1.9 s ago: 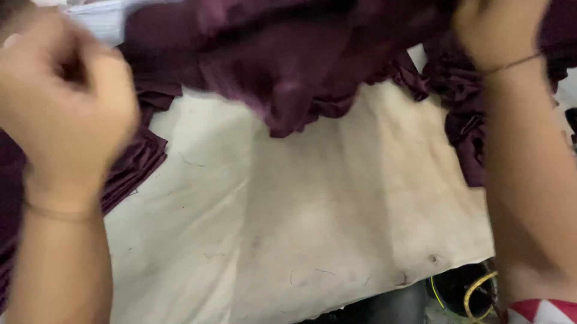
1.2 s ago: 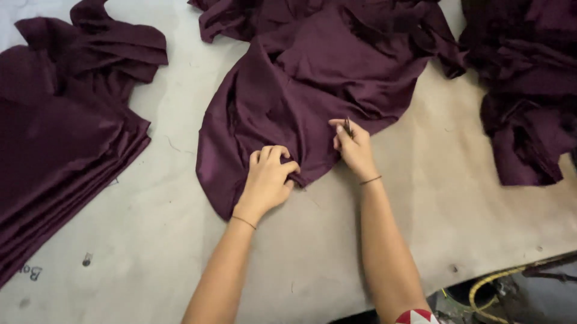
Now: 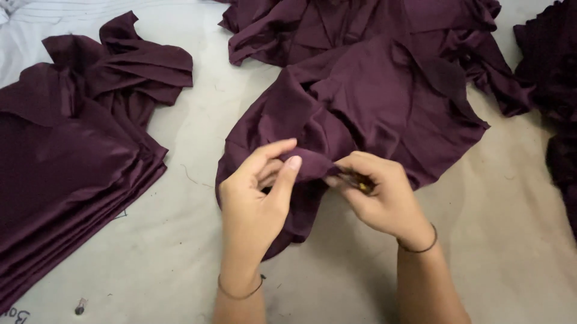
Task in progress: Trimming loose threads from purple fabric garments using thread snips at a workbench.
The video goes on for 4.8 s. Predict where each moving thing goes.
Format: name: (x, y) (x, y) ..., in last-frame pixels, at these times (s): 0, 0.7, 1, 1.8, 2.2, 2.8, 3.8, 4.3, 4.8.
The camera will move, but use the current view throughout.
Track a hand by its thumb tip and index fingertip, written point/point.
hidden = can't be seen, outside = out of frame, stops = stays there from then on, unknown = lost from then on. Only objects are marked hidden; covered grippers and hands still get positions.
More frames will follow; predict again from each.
purple satin garment: (343, 131) (342, 128) (345, 124) (355, 128) (354, 126) (357, 127) (351, 127) (356, 128) (358, 126)
yellow thread snips: (357, 182) (398, 157) (392, 194) (390, 198) (384, 197) (399, 215) (416, 187) (394, 205) (400, 209)
left hand: (298, 160)/(295, 143) (316, 172)/(315, 140) (318, 175)/(318, 142) (334, 183)/(345, 168) (324, 185)/(336, 161) (332, 214)/(362, 160) (330, 191)/(325, 155) (342, 192)/(339, 159) (343, 192)/(344, 160)
right hand: (329, 180)/(334, 178) (386, 159)/(388, 112) (368, 200)/(374, 178) (365, 199)/(375, 182) (362, 195)/(377, 183) (357, 186)/(366, 180) (401, 195)/(412, 140) (368, 208)/(375, 193) (373, 211)/(379, 198)

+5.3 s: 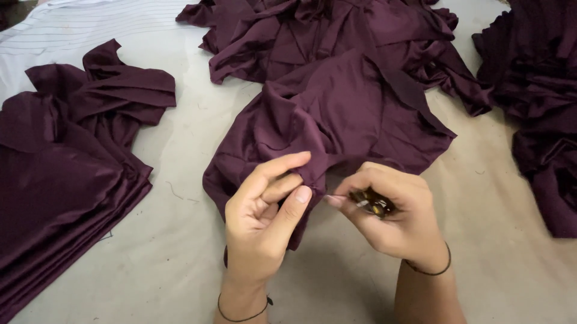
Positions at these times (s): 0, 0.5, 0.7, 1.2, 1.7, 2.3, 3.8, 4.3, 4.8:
purple satin garment: (321, 128) (322, 128) (322, 128) (322, 137) (329, 142) (328, 142) (329, 143) (327, 143) (322, 142)
yellow thread snips: (371, 202) (405, 181) (401, 187) (384, 175) (370, 165) (353, 187) (392, 178) (389, 162) (381, 182)
left hand: (306, 191)/(306, 158) (320, 195)/(319, 160) (309, 217)/(300, 139) (292, 176)/(293, 158) (294, 180)/(270, 198) (280, 171)/(266, 181) (286, 174)/(273, 190) (284, 169)/(270, 191) (277, 166)/(267, 184)
right hand: (332, 196)/(341, 200) (364, 172)/(367, 170) (361, 195)/(373, 200) (347, 192)/(348, 188) (337, 166)/(338, 151) (331, 184)/(340, 159) (348, 180)/(352, 157) (373, 140)/(357, 163) (360, 178)/(344, 137)

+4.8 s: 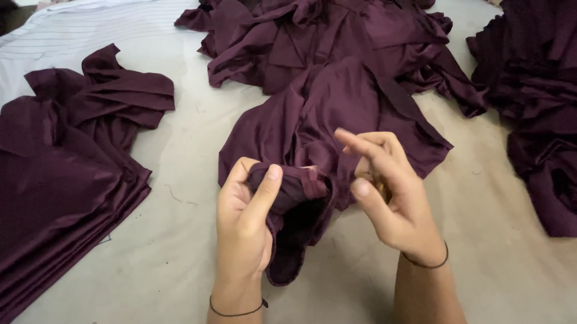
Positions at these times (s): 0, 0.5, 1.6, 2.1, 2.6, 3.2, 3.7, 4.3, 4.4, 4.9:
purple satin garment: (320, 144) (325, 145) (328, 143) (329, 145) (330, 145) (324, 149) (324, 148) (334, 150) (334, 151) (331, 147)
yellow thread snips: (379, 183) (359, 196) (368, 197) (369, 206) (382, 181) (368, 192) (365, 163) (396, 180) (395, 180) (399, 172)
left hand: (277, 168)/(266, 186) (304, 183)/(280, 180) (308, 181)/(282, 185) (317, 187)/(286, 195) (293, 183)/(275, 182) (275, 175)/(255, 185) (271, 179)/(240, 190) (250, 167)/(222, 179) (249, 168)/(223, 180) (240, 180)/(225, 163)
right hand: (358, 179)/(342, 139) (326, 209)/(342, 173) (351, 200)/(348, 154) (339, 212)/(346, 187) (322, 220)/(352, 180) (352, 184)/(342, 198) (349, 188)/(341, 169) (371, 175)/(382, 197) (372, 175)/(376, 197) (383, 151)/(390, 175)

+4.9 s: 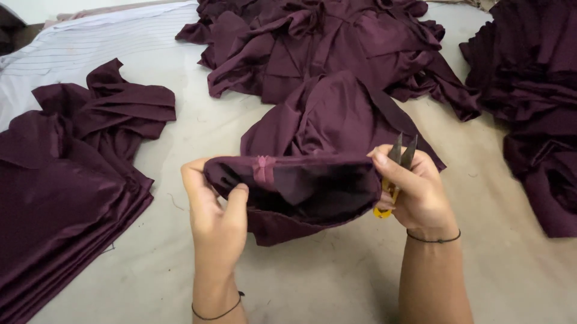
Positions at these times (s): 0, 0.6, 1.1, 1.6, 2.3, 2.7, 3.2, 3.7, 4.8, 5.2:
purple satin garment: (326, 153) (326, 141) (324, 141) (326, 140) (320, 142) (325, 144) (327, 143) stops
yellow thread snips: (393, 176) (405, 165) (398, 179) (394, 174) (385, 167) (378, 183) (361, 191) stops
left hand: (239, 187)/(224, 171) (242, 179)/(230, 146) (221, 174)/(219, 156) (291, 176)/(288, 197) (274, 181)/(288, 188) (263, 176)/(274, 192) (308, 187)/(293, 178) (314, 188)/(308, 180) (327, 195)/(332, 191) (322, 193)/(319, 192)
right hand: (377, 156)/(384, 179) (411, 129)/(404, 145) (397, 147)/(407, 159) (396, 144)/(407, 156) (404, 134)/(377, 116) (357, 191)/(362, 154) (340, 197)/(346, 177) (343, 198)/(346, 181) stops

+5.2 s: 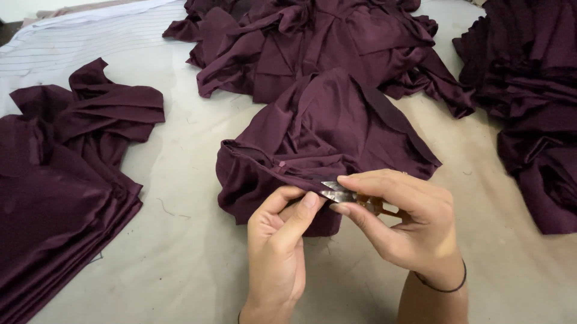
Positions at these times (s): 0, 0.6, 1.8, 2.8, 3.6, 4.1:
yellow thread snips: (359, 198) (364, 203) (361, 197) (361, 203) (363, 207) (366, 207)
left hand: (315, 197)/(312, 196) (316, 194)/(323, 196) (323, 199)/(328, 197) (301, 185)/(305, 183) (308, 201)/(312, 201) (314, 204)/(317, 205)
right hand: (337, 205)/(344, 185) (345, 195)/(337, 185) (336, 199)/(346, 180) (355, 197)/(335, 187) (337, 213)/(346, 189) (339, 212)/(347, 194)

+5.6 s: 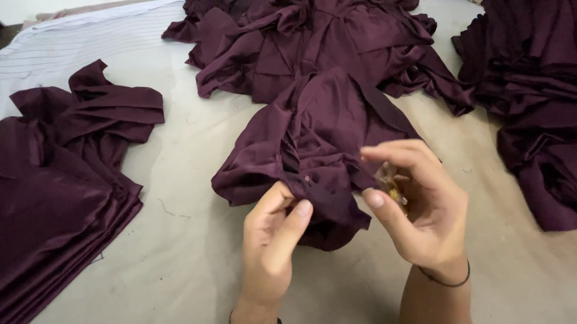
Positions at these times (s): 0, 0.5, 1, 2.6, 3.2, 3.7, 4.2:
purple satin garment: (320, 153) (321, 162) (320, 162) (322, 157) (312, 180) (302, 181) (313, 184)
yellow thread snips: (392, 184) (365, 191) (379, 182) (364, 184) (400, 142) (408, 139) (351, 158)
left hand: (307, 202)/(322, 204) (261, 233)/(246, 244) (249, 201)/(261, 222) (275, 195)/(241, 146) outside (242, 297)/(264, 273) (264, 188)/(236, 166)
right hand: (363, 190)/(367, 157) (335, 197)/(340, 199) (361, 188)/(359, 189) (344, 185)/(339, 195) (378, 142)/(391, 138) (389, 136)/(403, 134) (337, 164)/(356, 147)

